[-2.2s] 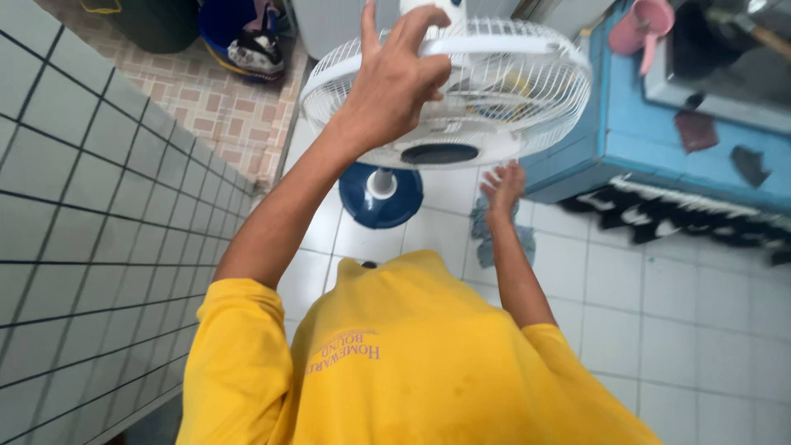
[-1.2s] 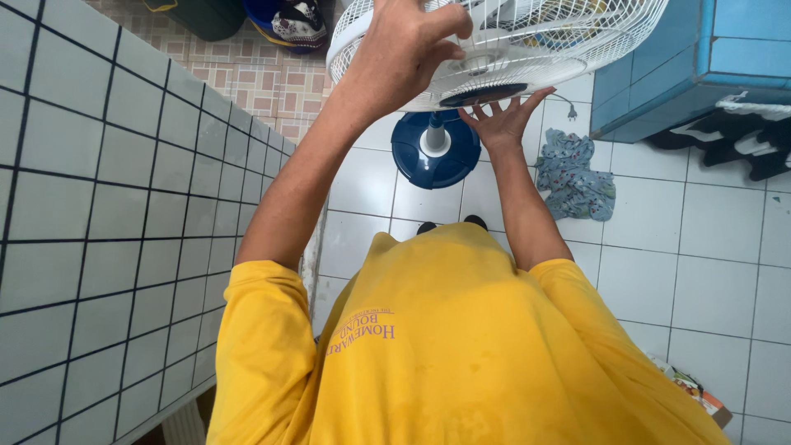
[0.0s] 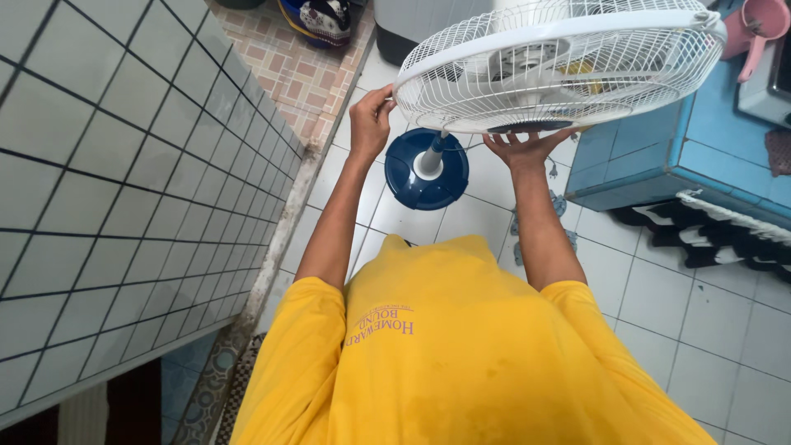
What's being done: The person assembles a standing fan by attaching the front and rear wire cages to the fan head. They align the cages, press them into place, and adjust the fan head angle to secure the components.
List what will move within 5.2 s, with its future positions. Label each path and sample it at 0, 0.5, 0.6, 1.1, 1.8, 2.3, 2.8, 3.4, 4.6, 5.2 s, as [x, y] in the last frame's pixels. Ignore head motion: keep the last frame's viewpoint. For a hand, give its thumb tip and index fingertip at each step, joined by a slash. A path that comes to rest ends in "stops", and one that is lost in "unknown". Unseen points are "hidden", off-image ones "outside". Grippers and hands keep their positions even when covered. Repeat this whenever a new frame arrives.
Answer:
white standing fan with wire cage: [550, 67] [546, 75] [546, 78] [522, 82] [509, 74] [480, 64] [474, 65] [484, 70] [479, 69] [477, 69]
left hand: [391, 103]/[396, 83] [401, 116]/[390, 87] [404, 121]/[392, 92] [429, 145]/[404, 91] [440, 135]/[403, 102] [470, 133]/[459, 128] [485, 134]/[487, 131] [499, 130]/[508, 122] [482, 130]/[500, 128] [477, 128]/[498, 129]
right hand: [581, 130]/[530, 118] [574, 130]/[524, 120] [571, 131]/[520, 120] [551, 132]/[501, 127] [552, 130]/[513, 122] [533, 130]/[498, 128] [523, 126]/[502, 129] [542, 135]/[535, 124] [542, 114]/[537, 104] [547, 112]/[537, 109]

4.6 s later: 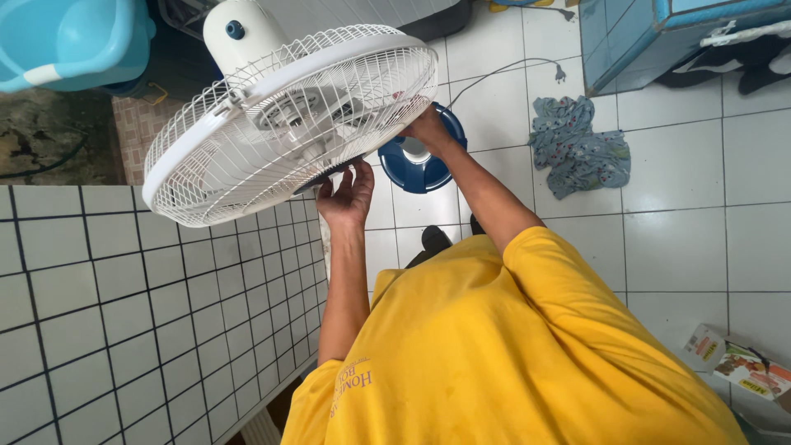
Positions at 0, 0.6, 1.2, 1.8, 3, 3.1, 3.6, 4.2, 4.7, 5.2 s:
white standing fan with wire cage: [294, 126] [293, 128] [291, 127] [292, 121] [304, 115] [303, 112] [300, 111] [302, 108] [304, 113] [305, 116]
left hand: [328, 178]/[346, 163] [321, 180]/[345, 165] [304, 186]/[344, 166] [293, 186]/[340, 164] [297, 185]/[345, 161] stops
right hand: [399, 109]/[394, 98] [401, 104]/[396, 102] [395, 117]/[392, 109] [399, 110]/[394, 108] [407, 114]/[407, 91] [413, 116]/[413, 88] [427, 98]/[415, 88] [426, 91]/[418, 80] [419, 99]/[410, 88] [420, 95]/[419, 95]

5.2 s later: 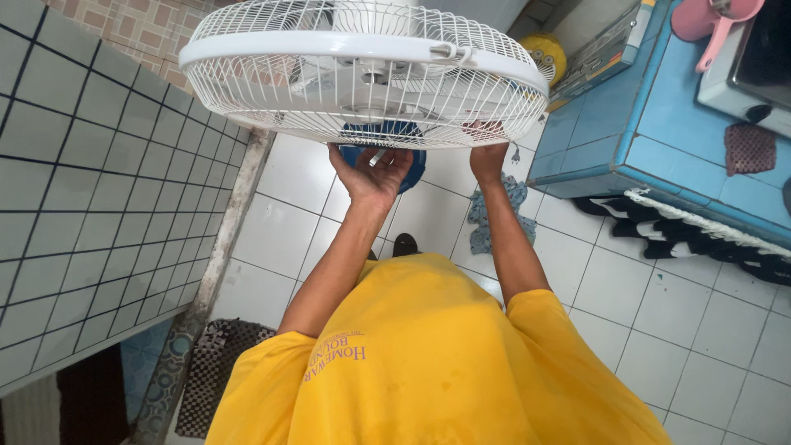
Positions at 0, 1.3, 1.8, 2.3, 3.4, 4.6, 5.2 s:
white standing fan with wire cage: [365, 74] [367, 77] [363, 73] [365, 74] [366, 63] [390, 88] [397, 97]
left hand: [330, 143]/[376, 141] [333, 143]/[380, 140] [331, 141]/[375, 141] [326, 139]/[372, 140] [323, 136]/[370, 140] [382, 100]/[375, 79] [422, 89]/[382, 66]
right hand: [474, 123]/[472, 122] [475, 133]/[476, 118] [476, 135]/[475, 116] [470, 137]/[473, 119] [465, 126]/[471, 113] [462, 127]/[475, 108] [478, 121]/[484, 105]

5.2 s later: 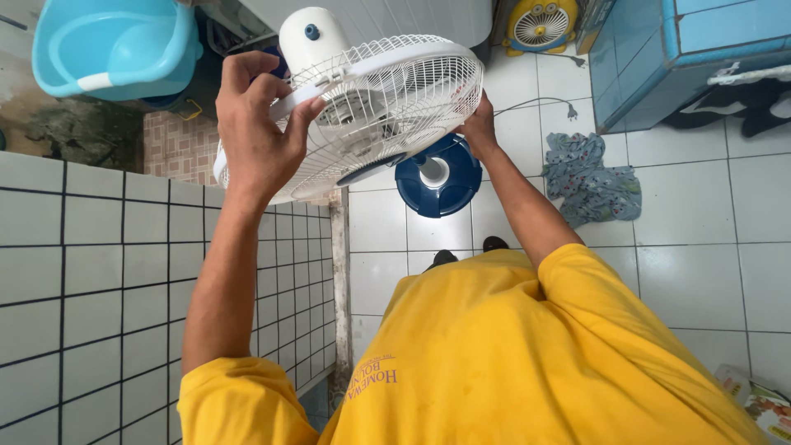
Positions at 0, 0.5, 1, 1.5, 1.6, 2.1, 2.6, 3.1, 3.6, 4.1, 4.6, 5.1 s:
left hand: [321, 101]/[286, 102] [328, 87]/[303, 78] [331, 92]/[316, 74] [322, 86]/[308, 82] [322, 81]/[306, 86] [317, 88]/[316, 54] [312, 88]/[316, 55] [310, 87]/[317, 51] [303, 86]/[309, 53] [313, 95]/[323, 52] [300, 97]/[317, 50] [291, 95]/[312, 45]
right hand: [455, 99]/[456, 84] [454, 100]/[454, 86] [454, 99]/[448, 92] [454, 102]/[447, 94] [455, 101]/[447, 92] [458, 111]/[452, 104] [442, 130]/[439, 122] [427, 128]/[424, 123] [429, 126]/[428, 118] [435, 127]/[436, 116] [430, 123]/[435, 114] [430, 134]/[434, 117]

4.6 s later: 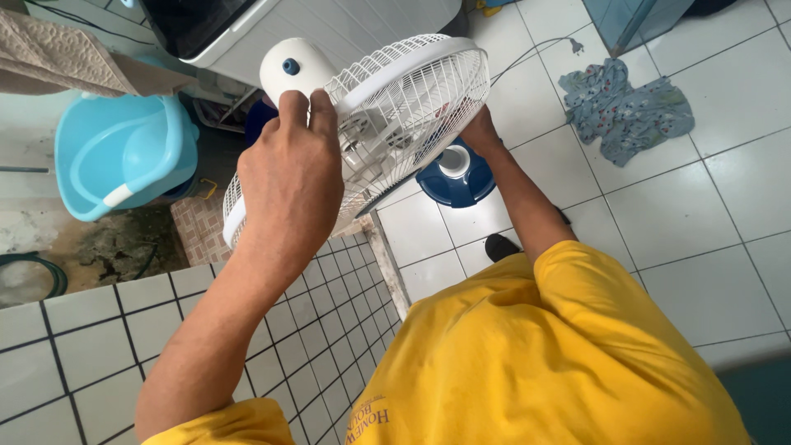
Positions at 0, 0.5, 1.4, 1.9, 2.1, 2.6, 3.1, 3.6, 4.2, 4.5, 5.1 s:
white standing fan with wire cage: [362, 133] [359, 130] [361, 130] [356, 132] [355, 132] [358, 136] [353, 135] [348, 135] stops
left hand: [311, 145]/[312, 87] [301, 146]/[305, 84] [305, 154]/[310, 91] [306, 142]/[304, 81] [307, 149]/[309, 86] [338, 135]/[342, 70] [343, 132]/[364, 82] [328, 132]/[350, 71] [338, 123]/[348, 69] [345, 114]/[351, 62] [344, 114]/[348, 75]
right hand: [443, 115]/[445, 104] [446, 126]/[444, 108] [453, 102]/[452, 97] [455, 103]/[452, 92] [452, 98]/[452, 85] [454, 101]/[455, 87] [455, 103]/[453, 85] [477, 72]/[465, 69] [481, 73]/[471, 67] [482, 72]/[473, 67] [495, 77]/[490, 71]

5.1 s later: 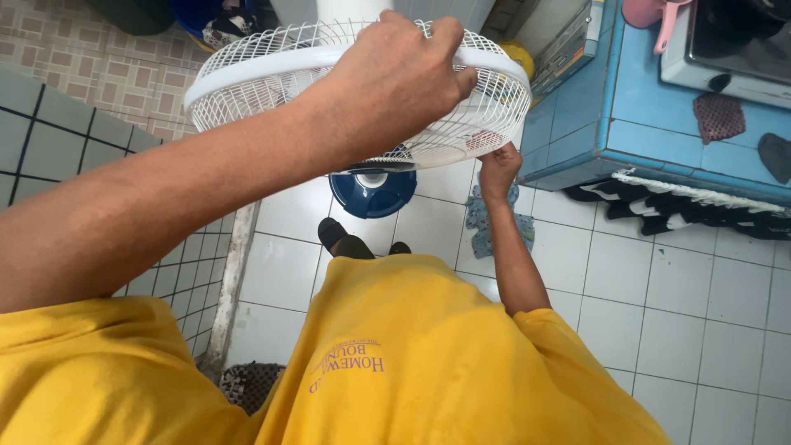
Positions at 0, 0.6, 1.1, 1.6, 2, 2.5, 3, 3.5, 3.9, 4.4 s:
white standing fan with wire cage: [361, 96] [352, 89] [343, 80] [342, 79] [338, 77] [347, 72] [364, 86] [375, 103] stops
left hand: [430, 86]/[464, 62] [411, 86]/[452, 60] [406, 74]/[439, 56] [400, 55]/[441, 45] [391, 50]/[431, 37] [402, 58]/[439, 39] [430, 64]/[460, 35] [431, 88]/[473, 60] [421, 102]/[470, 80] [425, 94]/[474, 61]
right hand: [482, 142]/[482, 136] [483, 133]/[482, 131] [474, 138]/[477, 127] [472, 136]/[470, 123] [467, 129]/[464, 122] [472, 123]/[470, 114] [483, 127]/[480, 118] [466, 142]/[424, 140] [458, 143]/[414, 138] [467, 145]/[425, 135]

